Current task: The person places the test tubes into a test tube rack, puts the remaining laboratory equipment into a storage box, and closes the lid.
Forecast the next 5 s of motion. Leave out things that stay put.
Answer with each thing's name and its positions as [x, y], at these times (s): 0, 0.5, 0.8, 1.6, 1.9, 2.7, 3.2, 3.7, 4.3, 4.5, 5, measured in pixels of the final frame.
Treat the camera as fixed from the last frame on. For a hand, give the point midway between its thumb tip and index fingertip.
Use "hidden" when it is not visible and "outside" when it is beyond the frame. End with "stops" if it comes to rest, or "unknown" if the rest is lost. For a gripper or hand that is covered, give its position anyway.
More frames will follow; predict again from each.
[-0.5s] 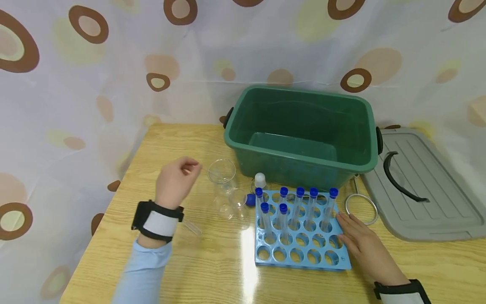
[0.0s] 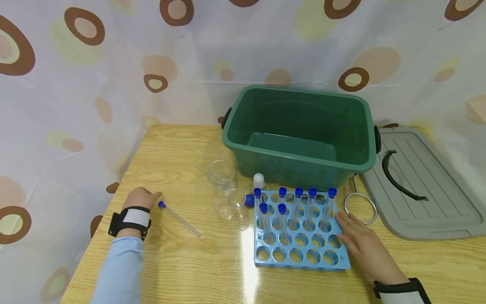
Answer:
clear test tube with blue cap: [180, 220] [181, 221] [178, 226] [170, 204] [198, 200] [271, 205] [287, 206] [304, 222] [309, 228] stops
left hand: [165, 195] [170, 205] [171, 203] [185, 175] [201, 170] unknown

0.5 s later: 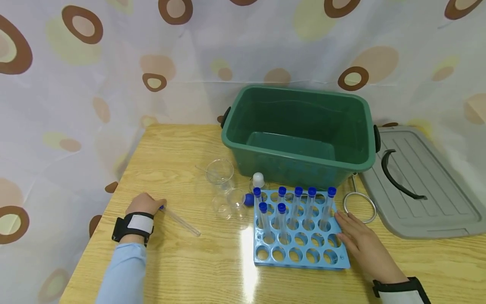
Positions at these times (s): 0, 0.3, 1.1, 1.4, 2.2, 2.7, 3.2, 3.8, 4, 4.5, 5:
clear test tube with blue cap: [180, 220] [177, 226] hidden [197, 200] [271, 205] [287, 206] [304, 222] [309, 227] stops
left hand: [170, 204] [170, 203] [184, 174] [201, 170] unknown

